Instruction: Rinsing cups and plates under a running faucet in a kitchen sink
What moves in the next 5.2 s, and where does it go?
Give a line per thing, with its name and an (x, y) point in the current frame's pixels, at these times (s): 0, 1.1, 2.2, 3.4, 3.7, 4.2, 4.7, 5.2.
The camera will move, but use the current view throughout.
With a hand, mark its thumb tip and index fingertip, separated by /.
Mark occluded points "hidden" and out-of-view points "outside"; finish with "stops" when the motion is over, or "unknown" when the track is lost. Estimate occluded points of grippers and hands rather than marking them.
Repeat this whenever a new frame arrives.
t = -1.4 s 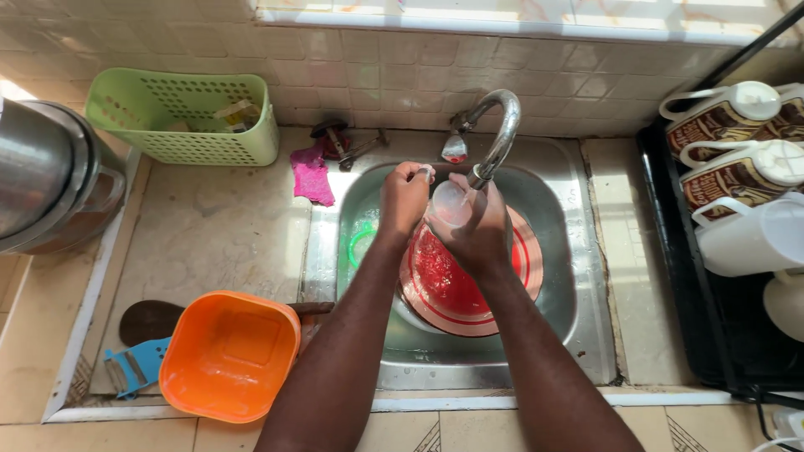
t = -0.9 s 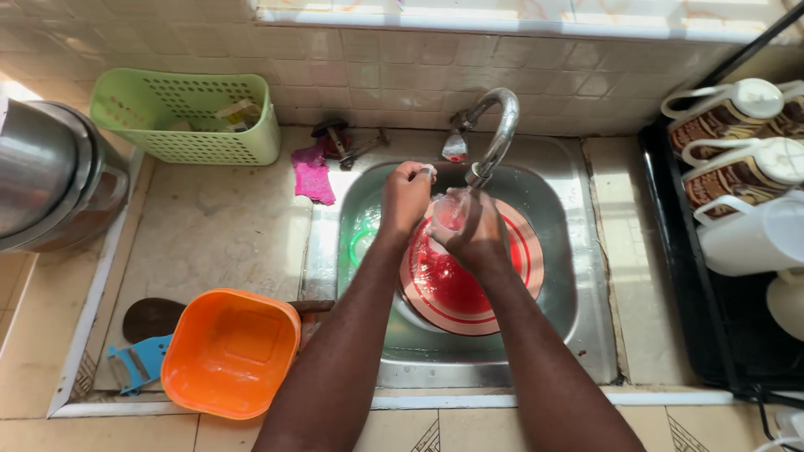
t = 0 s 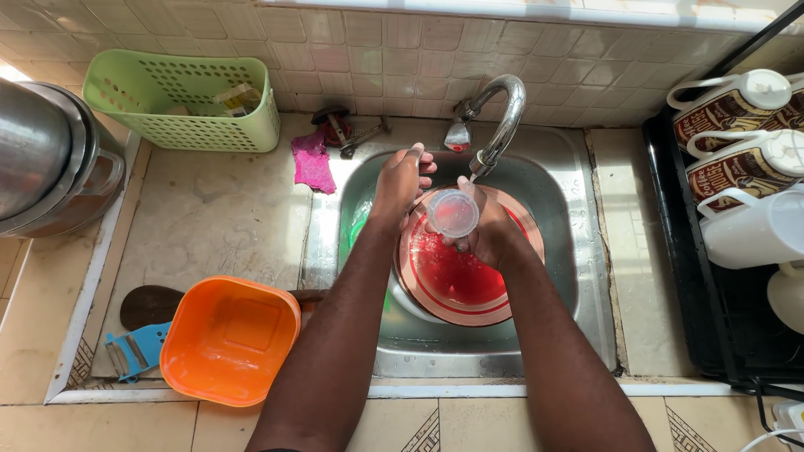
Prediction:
small clear plastic cup: (452, 213) (453, 199) (455, 194) (459, 193) (459, 193) (456, 198) stops
left hand: (422, 148)/(433, 160) (439, 164)/(444, 171) (440, 164)/(444, 173) (428, 134)/(436, 125) (430, 136)/(425, 136) (440, 144)/(433, 141) (462, 168)/(443, 164) (425, 136)/(424, 133)
right hand: (457, 176)/(444, 205) (432, 212)/(457, 173) (436, 212)/(460, 170) (438, 222)/(463, 177) (436, 222)/(460, 178) (436, 221)/(456, 179) (439, 224)/(461, 166) (440, 235)/(457, 188)

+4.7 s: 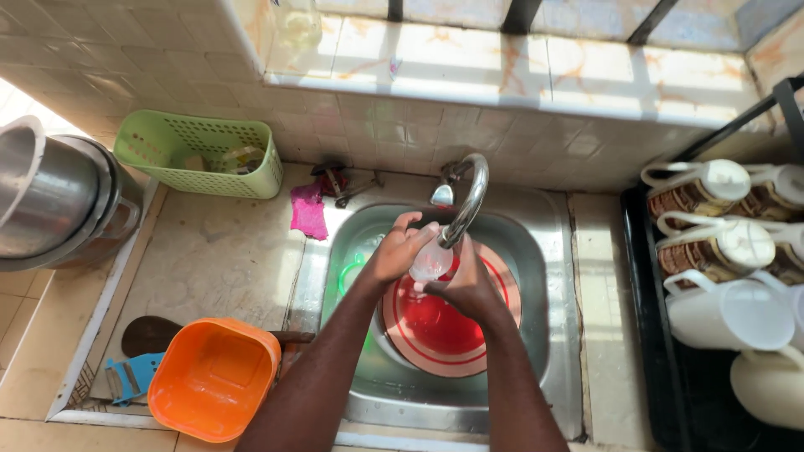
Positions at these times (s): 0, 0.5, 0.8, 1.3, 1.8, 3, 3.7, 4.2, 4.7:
small clear plastic cup: (431, 260) (430, 260) (427, 259) (425, 279) (435, 285) (444, 269) (451, 295) (460, 339) (470, 363)
left hand: (440, 228)/(427, 218) (403, 203)/(405, 196) (387, 298)/(392, 288) (303, 398)/(321, 387) (284, 432)/(303, 421) (430, 188)/(428, 195) (442, 198)/(440, 206) (447, 202)/(432, 204) (402, 202)/(402, 210)
right hand: (412, 282)/(438, 226) (414, 290)/(435, 245) (412, 291)/(434, 251) (410, 310)/(434, 267) (411, 314)/(432, 270) (426, 300)/(451, 249) (431, 328)/(453, 279) (440, 378)/(460, 314) (448, 405)/(470, 338)

